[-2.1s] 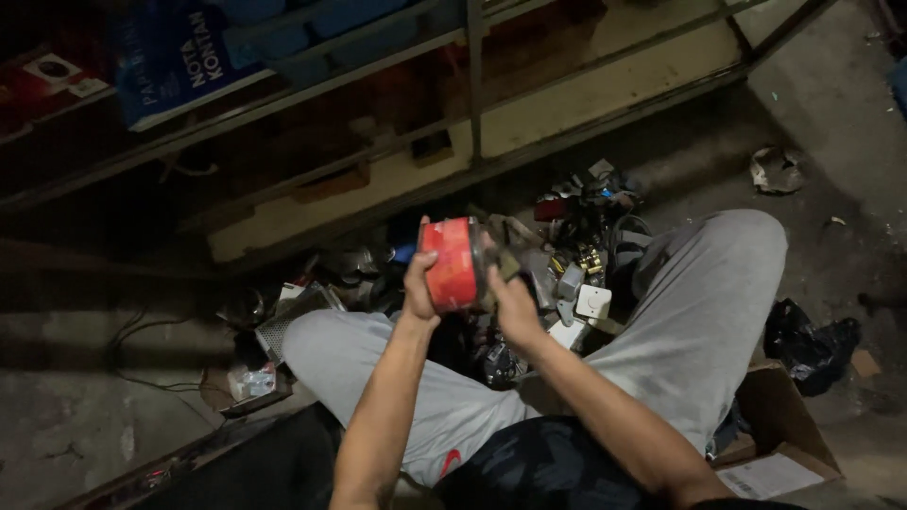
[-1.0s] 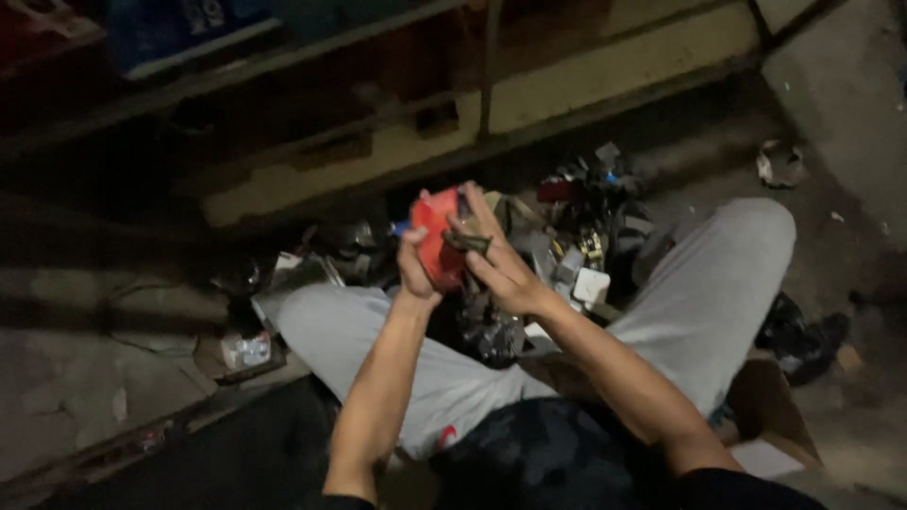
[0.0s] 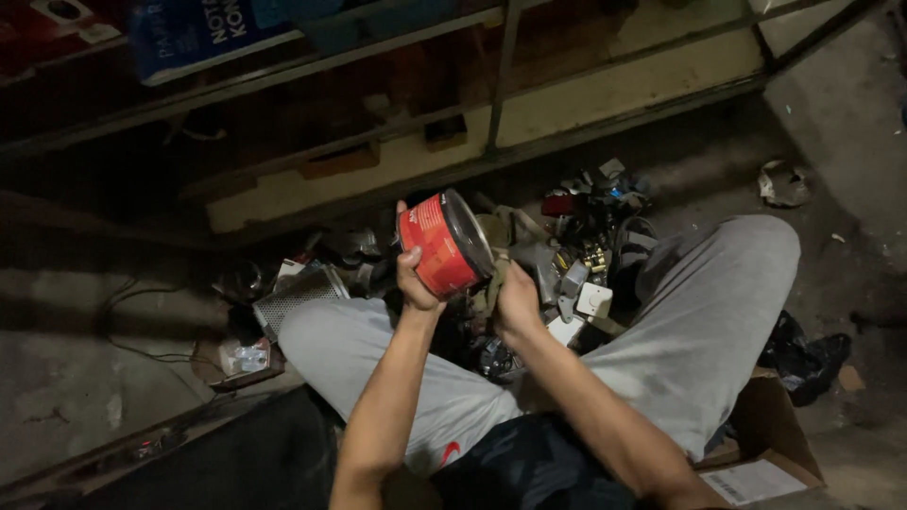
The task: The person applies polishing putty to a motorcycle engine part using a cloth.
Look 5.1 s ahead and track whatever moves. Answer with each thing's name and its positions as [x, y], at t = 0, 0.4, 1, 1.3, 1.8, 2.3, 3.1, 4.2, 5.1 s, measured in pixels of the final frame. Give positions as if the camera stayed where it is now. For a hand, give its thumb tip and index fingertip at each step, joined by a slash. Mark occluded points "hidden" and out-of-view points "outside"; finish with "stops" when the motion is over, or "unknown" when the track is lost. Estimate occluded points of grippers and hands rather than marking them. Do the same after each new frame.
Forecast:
red polishing putty can: [445, 244] [443, 245] [440, 251] [449, 263] [465, 266] [461, 260] [470, 254] [470, 282] [509, 248]
olive green cloth: [492, 288] [482, 284] [460, 275] [456, 240] hidden hidden [500, 296] [486, 248] hidden
left hand: [414, 250]/[404, 203] [421, 256]/[406, 202] [423, 256]/[414, 206] [431, 266]/[418, 214] [448, 278]/[430, 208] [445, 270]/[424, 207] [469, 263]/[431, 203] [473, 283]/[432, 236] [508, 255]/[473, 197]
right hand: [499, 259]/[482, 259] [491, 259]/[489, 230] [469, 262]/[464, 226] [466, 220]/[458, 193] [481, 196]/[466, 188] [487, 241]/[477, 243] [491, 265]/[471, 265] [495, 236]/[480, 229] [517, 244]/[498, 244]

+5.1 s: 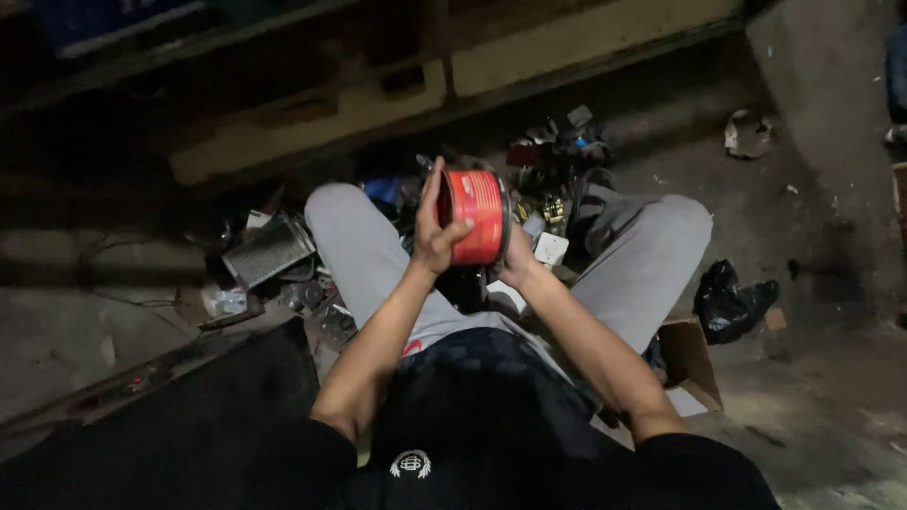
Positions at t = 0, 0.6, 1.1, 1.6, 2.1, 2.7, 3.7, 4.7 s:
red polishing putty can: [473, 217] [469, 213] [448, 225] [445, 223] [423, 213] [443, 223] [444, 230] [442, 241]
olive green cloth: hidden hidden [476, 208] [461, 170] [461, 230] [472, 178] [472, 180] [472, 213]
left hand: [469, 225]/[439, 161] [449, 215]/[438, 158] [427, 216]/[434, 173] [411, 229]/[414, 176] [393, 227]/[375, 179] [406, 233]/[405, 181] [414, 240]/[408, 192] [415, 243]/[413, 200]
right hand: [491, 210]/[473, 208] [502, 148]/[494, 128] [478, 202]/[468, 176] [471, 172]/[462, 180] [474, 217]/[461, 206] [467, 184]/[468, 167] [460, 179]/[465, 169] [460, 209]/[460, 201]

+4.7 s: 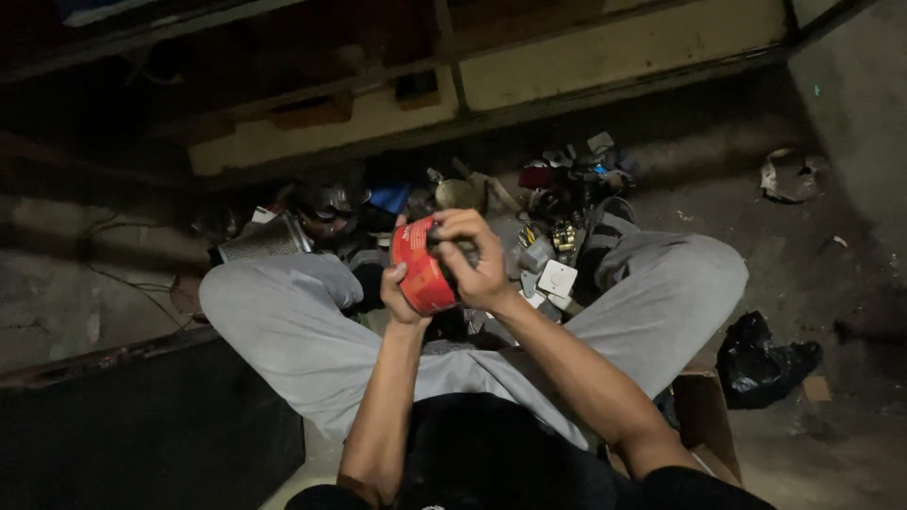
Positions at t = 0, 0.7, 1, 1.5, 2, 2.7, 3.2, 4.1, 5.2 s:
red polishing putty can: [428, 265] [422, 256] [429, 253] [459, 257] [447, 258] [399, 240] [397, 208] [372, 226] [364, 251]
olive green cloth: [456, 248] [471, 278] [478, 255] hidden hidden [529, 222] [522, 228] [389, 222] [321, 222]
left hand: [398, 267]/[404, 217] [401, 275]/[378, 217] [421, 265]/[383, 213] [401, 260]/[397, 220] [386, 261]/[423, 208] [372, 217]/[437, 198] [325, 211]/[380, 163] [297, 227]/[348, 167] [297, 228]/[365, 170]
right hand: [444, 242]/[445, 234] [472, 246]/[466, 238] [457, 256]/[469, 223] [529, 248]/[499, 212] [514, 237]/[484, 213] [526, 201]/[526, 186] [522, 251]/[555, 194] [379, 225]/[392, 183] [318, 236]/[310, 190]

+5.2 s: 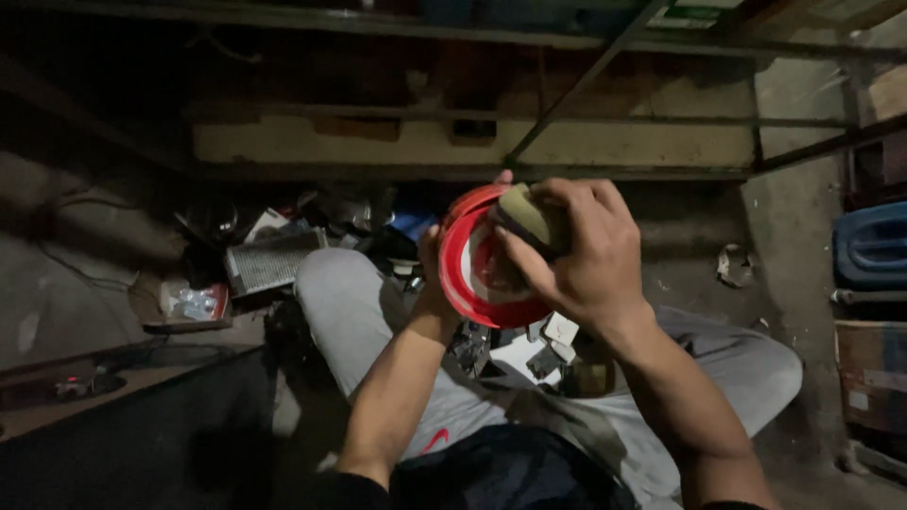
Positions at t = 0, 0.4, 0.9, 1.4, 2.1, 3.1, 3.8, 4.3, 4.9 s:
red polishing putty can: [495, 259] [491, 231] [486, 204] [491, 203] [547, 239] [533, 287] [493, 241] [477, 232] [492, 250]
olive green cloth: [531, 221] [481, 288] [496, 263] [561, 224] [616, 266] [558, 222] [560, 258] [539, 244] hidden
left hand: [429, 224]/[505, 180] [410, 222]/[470, 173] [426, 217]/[470, 188] [428, 220]/[469, 182] [516, 226]/[527, 218] [494, 246]/[523, 242] [448, 218]/[483, 204] [427, 215]/[461, 196] [440, 224]/[480, 210]
right hand: [510, 234]/[540, 188] [498, 319]/[467, 274] [488, 282]/[496, 240] [565, 210]/[569, 192] [593, 257]/[606, 240] [569, 217]/[534, 205] [588, 227]/[563, 196] [554, 219]/[546, 206] [539, 223]/[535, 201]

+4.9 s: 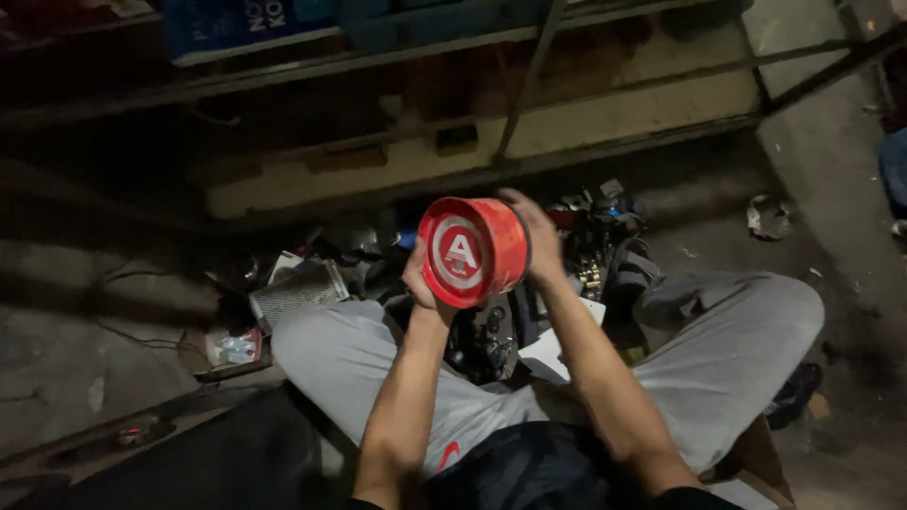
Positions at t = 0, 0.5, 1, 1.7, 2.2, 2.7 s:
red polishing putty can: [472, 251] [475, 246] [495, 254] [507, 264] [530, 237] [513, 221]
left hand: [414, 237]/[453, 214] [416, 238]/[454, 214] [427, 233]/[468, 213] [420, 223]/[466, 208] [458, 236]/[497, 222] [471, 252]/[482, 242]
right hand: [517, 213]/[511, 192] [524, 247]/[531, 199] [529, 243]/[522, 215] [546, 235]/[526, 222] [575, 236]/[555, 218] [564, 214]/[542, 192]

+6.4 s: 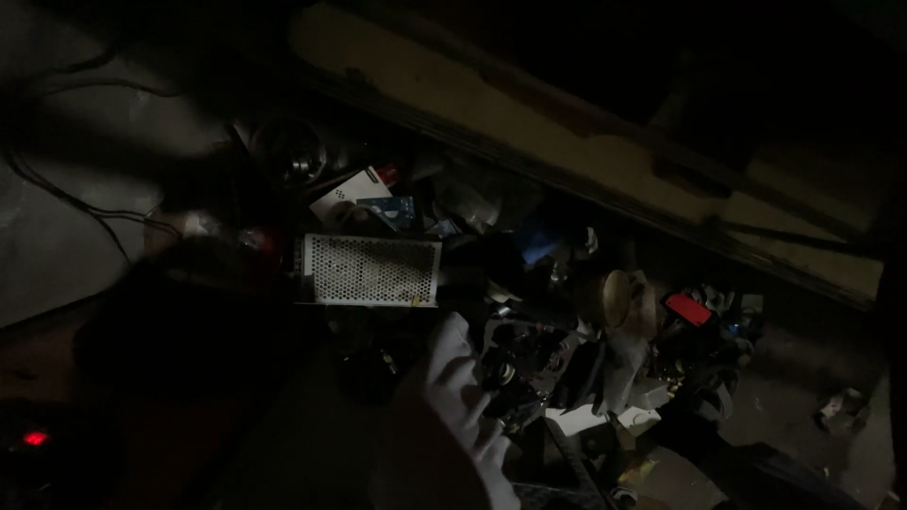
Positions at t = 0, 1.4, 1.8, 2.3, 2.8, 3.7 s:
olive green cloth: hidden hidden [776, 439] [737, 429] [737, 445] [713, 399]

